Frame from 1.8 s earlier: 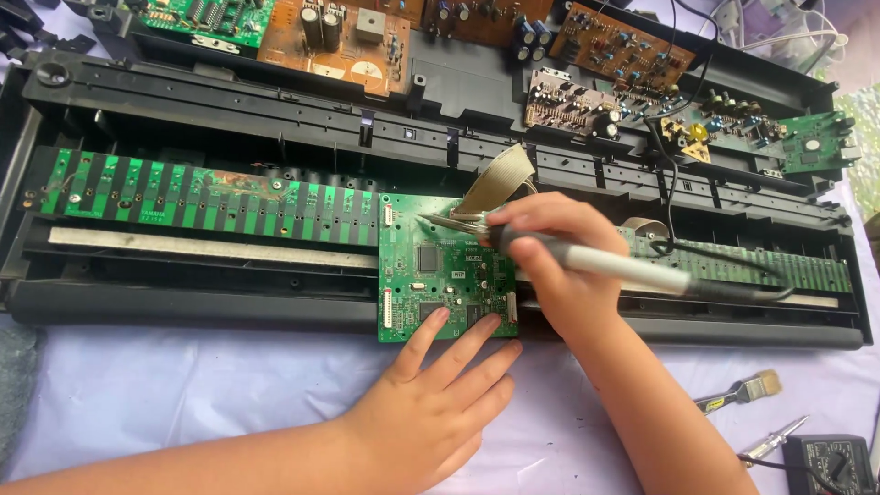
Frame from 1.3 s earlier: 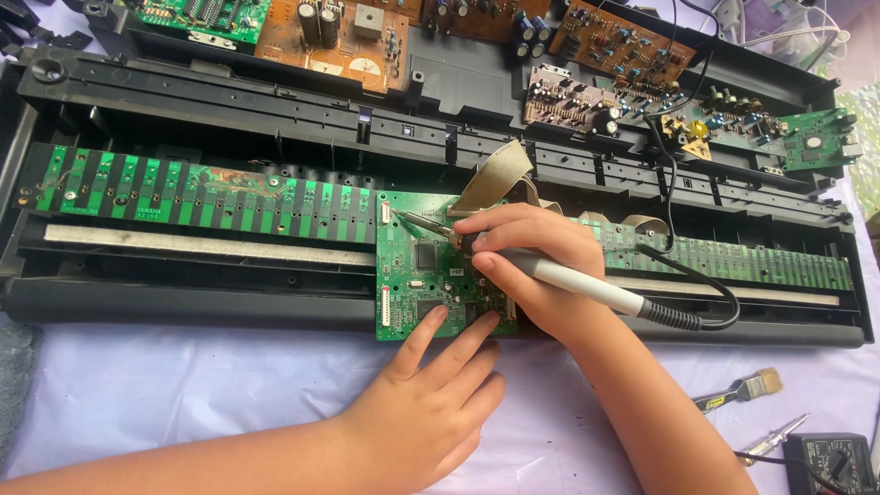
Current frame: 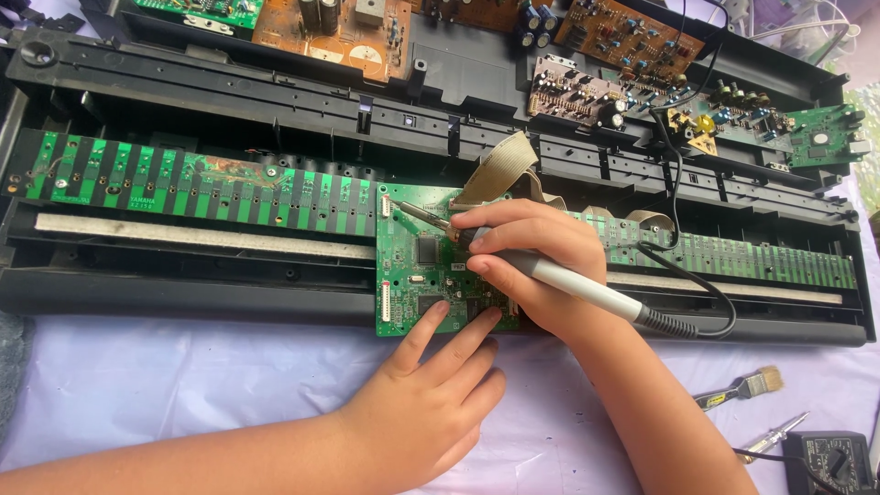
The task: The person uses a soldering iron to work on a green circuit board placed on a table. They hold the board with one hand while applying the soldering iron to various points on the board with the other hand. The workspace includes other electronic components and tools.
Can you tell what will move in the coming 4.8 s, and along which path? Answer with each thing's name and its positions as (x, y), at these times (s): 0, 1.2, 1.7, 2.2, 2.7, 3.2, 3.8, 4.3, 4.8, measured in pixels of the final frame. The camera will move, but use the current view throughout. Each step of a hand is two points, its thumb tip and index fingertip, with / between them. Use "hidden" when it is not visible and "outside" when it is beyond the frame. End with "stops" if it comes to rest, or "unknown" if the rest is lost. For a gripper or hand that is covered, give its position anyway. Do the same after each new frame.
white and grey soldering iron: (554, 275) (651, 244) (641, 240) (636, 235) (636, 231) (635, 231) (635, 233) (659, 227) (672, 222)
right hand: (472, 259)/(478, 252) (616, 187)/(576, 219) (586, 200)/(552, 232) (586, 189)/(549, 225) (588, 187)/(551, 228) (588, 187)/(552, 228) (590, 187)/(552, 227) (619, 184)/(579, 223) (637, 183)/(597, 221)

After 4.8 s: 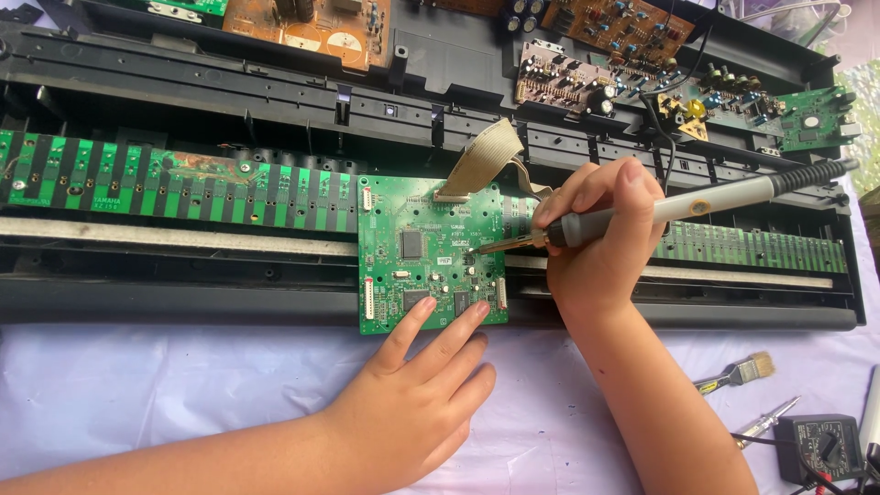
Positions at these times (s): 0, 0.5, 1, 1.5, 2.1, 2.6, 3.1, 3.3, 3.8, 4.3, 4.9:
white and grey soldering iron: (663, 210) (665, 245) (665, 237) (654, 240) (656, 239) (656, 243) (678, 221) (675, 223) (676, 215) (672, 225) (671, 221)
right hand: (626, 171)/(586, 211) (629, 199)/(585, 236) (634, 197)/(582, 231) (614, 198)/(567, 235) (619, 197)/(572, 237) (619, 200)/(572, 238) (640, 181)/(595, 221) (639, 182)/(592, 222) (635, 178)/(591, 218) (629, 187)/(586, 228) (628, 181)/(587, 223)

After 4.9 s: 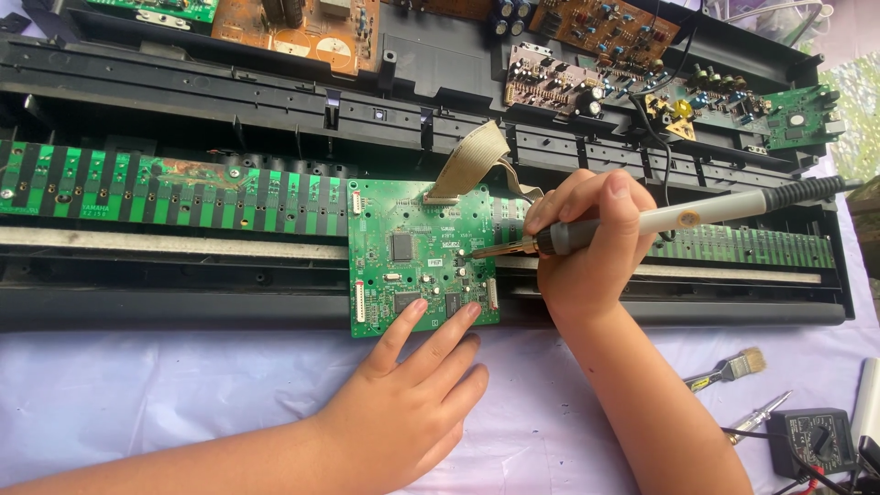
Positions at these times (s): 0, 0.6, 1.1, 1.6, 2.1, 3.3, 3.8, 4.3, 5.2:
white and grey soldering iron: (655, 220) (664, 211) (659, 198) (655, 194) (655, 196) (627, 234) (622, 222) (627, 234) (624, 238)
left hand: (460, 415)/(465, 378) (460, 417)/(465, 378) (461, 415)/(468, 377) (461, 416)/(468, 377) (461, 416)/(468, 376) (464, 417)/(475, 370) (471, 415)/(484, 373) outside outside
right hand: (611, 182)/(573, 223) (627, 172)/(585, 215) (615, 166)/(580, 215) (609, 166)/(577, 217) (607, 167)/(578, 220) (569, 191)/(543, 215) (580, 175)/(535, 204) (576, 182)/(544, 213) (580, 185)/(545, 214)

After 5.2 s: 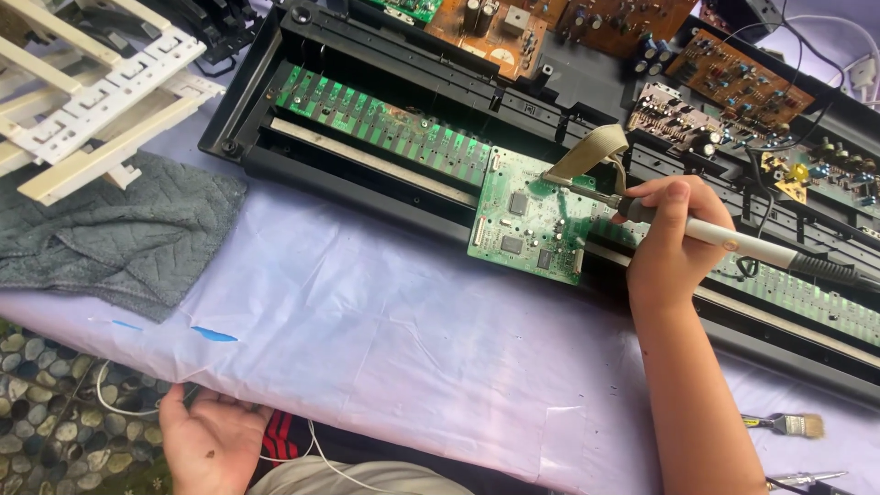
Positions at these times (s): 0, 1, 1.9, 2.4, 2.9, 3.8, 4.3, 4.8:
left hand: (178, 383)/(222, 354) (180, 381)/(207, 363) (179, 380)/(214, 352) (186, 381)/(226, 344) (191, 375)/(237, 337) unknown

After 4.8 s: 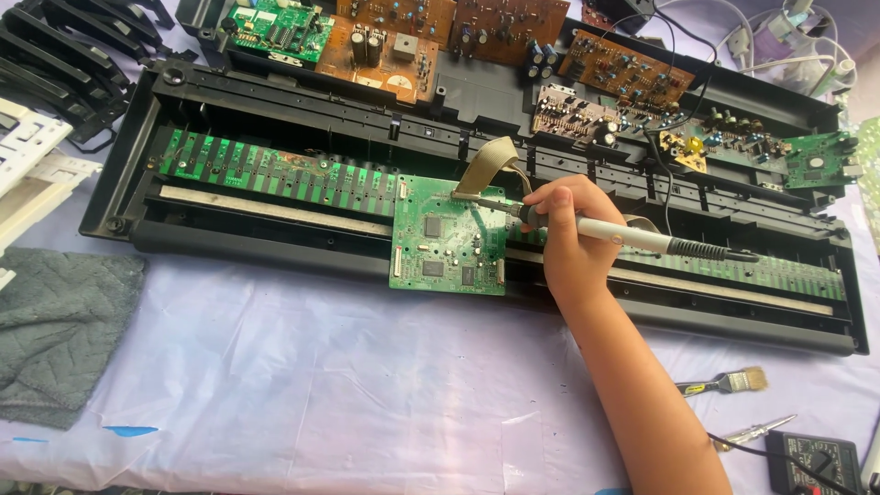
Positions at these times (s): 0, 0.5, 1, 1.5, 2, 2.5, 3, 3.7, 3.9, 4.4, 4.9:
left hand: outside/(186, 472) (437, 162)/(427, 165) (437, 166)/(426, 175) stops
right hand: (560, 182)/(538, 217) (547, 188)/(528, 213) (548, 185)/(527, 213) (549, 185)/(525, 212) (548, 185)/(527, 212) (548, 183)/(526, 209) (552, 182)/(526, 209) (550, 182)/(524, 208) (556, 181)/(529, 207) (578, 178)/(543, 207) (553, 182)/(527, 209)

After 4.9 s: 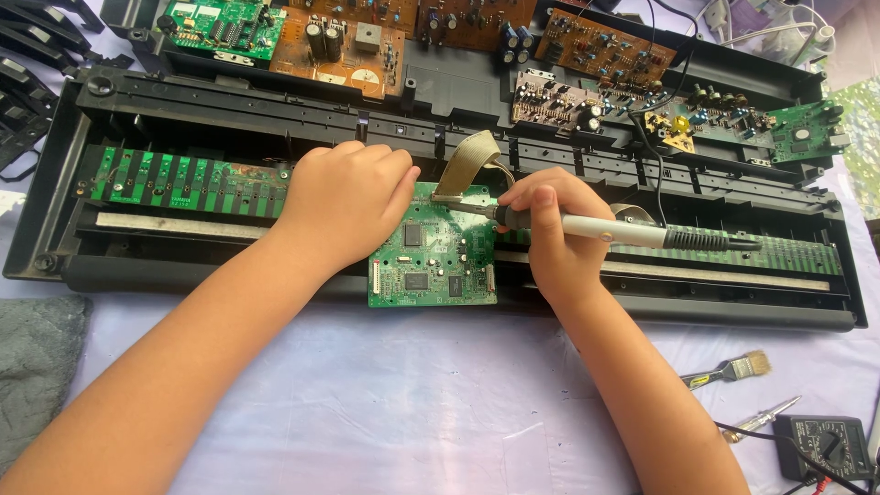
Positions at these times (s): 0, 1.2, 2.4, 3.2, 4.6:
white and grey soldering iron: (588, 227) (599, 217) (624, 179) (621, 199) (628, 194)
right hand: (542, 182)/(515, 211) (559, 178)/(525, 214) (615, 155)/(552, 191) (614, 173)/(549, 204) (616, 167)/(553, 201)

